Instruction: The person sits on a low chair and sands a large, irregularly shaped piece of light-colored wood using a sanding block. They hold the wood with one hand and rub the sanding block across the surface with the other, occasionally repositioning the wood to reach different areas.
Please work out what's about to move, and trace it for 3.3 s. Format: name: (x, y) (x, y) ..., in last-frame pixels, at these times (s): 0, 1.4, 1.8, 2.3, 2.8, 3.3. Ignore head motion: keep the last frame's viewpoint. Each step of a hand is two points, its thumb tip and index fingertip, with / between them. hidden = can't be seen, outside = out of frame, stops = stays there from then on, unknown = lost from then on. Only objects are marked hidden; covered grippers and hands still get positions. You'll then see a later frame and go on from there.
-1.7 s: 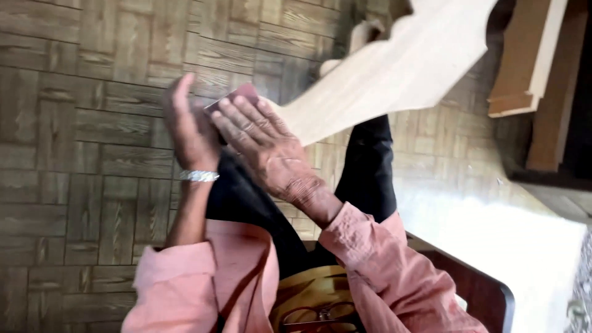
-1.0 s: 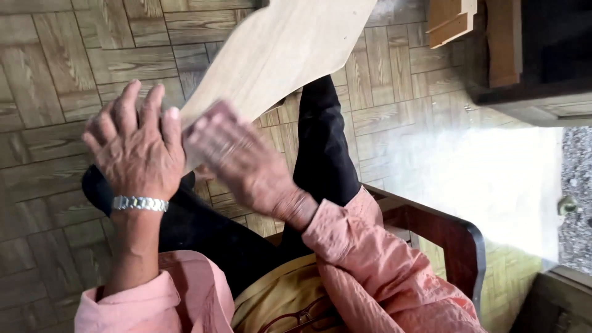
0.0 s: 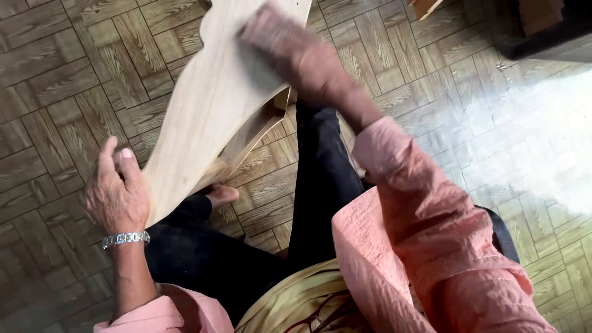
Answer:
reddish-brown sandpaper pad: (265, 26) (233, 104) (272, 43) (299, 183) (302, 170) (297, 175)
large curved light wooden piece: (236, 60) (242, 52) (241, 44) (255, 33) (254, 32) (245, 57)
left hand: (123, 155)/(111, 139) (123, 156)/(128, 146) (130, 155)/(136, 147) (276, 90)/(250, 45) (248, 117)/(228, 72) (142, 174)/(116, 155)
right hand: (282, 61)/(241, 36) (248, 128)/(222, 112) (288, 79)/(256, 46) (309, 177)/(281, 173) (311, 165)/(288, 161) (304, 173)/(282, 166)

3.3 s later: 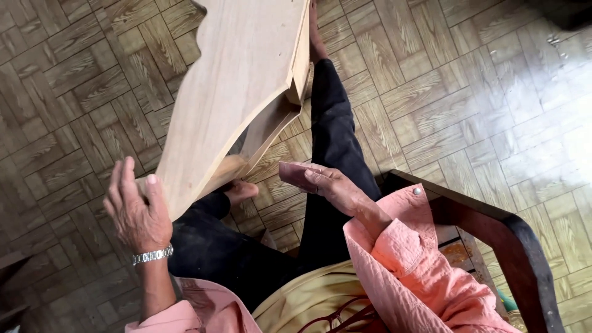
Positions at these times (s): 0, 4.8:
large curved light wooden piece: (245, 57) (127, 64)
left hand: (150, 178)/(129, 160) outside
right hand: (306, 174)/(286, 166) (304, 159)/(291, 150)

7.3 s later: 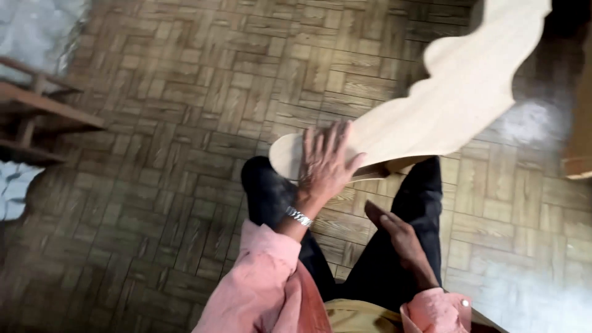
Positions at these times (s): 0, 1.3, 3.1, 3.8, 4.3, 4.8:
reddish-brown sandpaper pad: (376, 215) (385, 210) (401, 211) hidden hidden (453, 110)
large curved light wooden piece: (458, 102) (470, 109) (418, 108) (433, 164) (447, 140) (469, 105)
left hand: (366, 158)/(348, 122) (363, 152)/(351, 125) (329, 128)/(319, 140) (344, 185)/(352, 199) unknown
right hand: (376, 217)/(370, 206) (392, 207)/(380, 200) (401, 210)/(394, 202) unknown

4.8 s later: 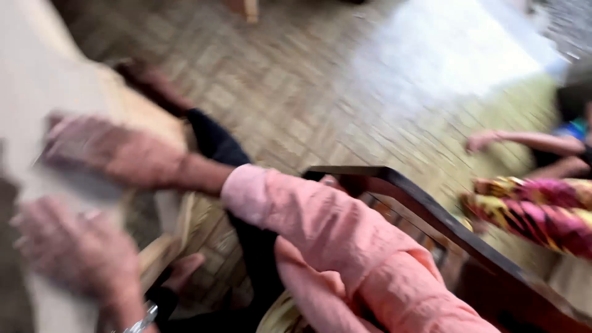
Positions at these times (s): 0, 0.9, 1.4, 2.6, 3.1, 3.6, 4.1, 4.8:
reddish-brown sandpaper pad: (63, 139) (71, 117) (71, 101) (26, 69) (40, 71) (52, 106) (69, 140) (29, 262)
large curved light wooden piece: (60, 120) (43, 143) (40, 153) (21, 163) (20, 161) (19, 170) (35, 183) (42, 169)
left hand: (87, 226)/(61, 210) (68, 209)/(13, 196) (61, 209)/(8, 198) (31, 225)/outside (36, 222)/outside (38, 223)/outside (66, 267)/(9, 264) outside
right hand: (74, 157)/(38, 143) (112, 135)/(58, 130) (110, 124)/(61, 113) (53, 89)/(23, 66) (64, 102)/(37, 77) (100, 137)/(34, 117) (91, 168)/(56, 148) (67, 283)/(11, 285)

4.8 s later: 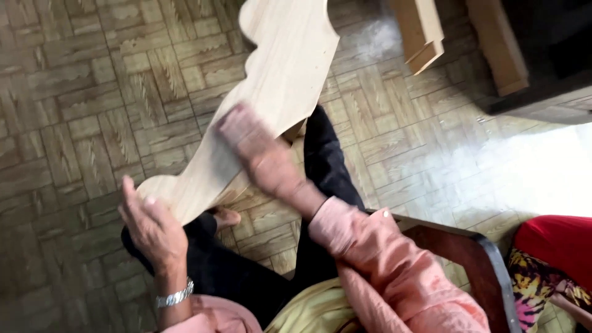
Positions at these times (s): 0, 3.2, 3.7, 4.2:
reddish-brown sandpaper pad: (236, 123) hidden (307, 82) (322, 57)
large curved light wooden piece: (285, 76) hidden (276, 89) (282, 85)
right hand: (238, 152)/(219, 128) (252, 180)/(244, 179) (309, 108)/(299, 86) (332, 76)/(313, 60)

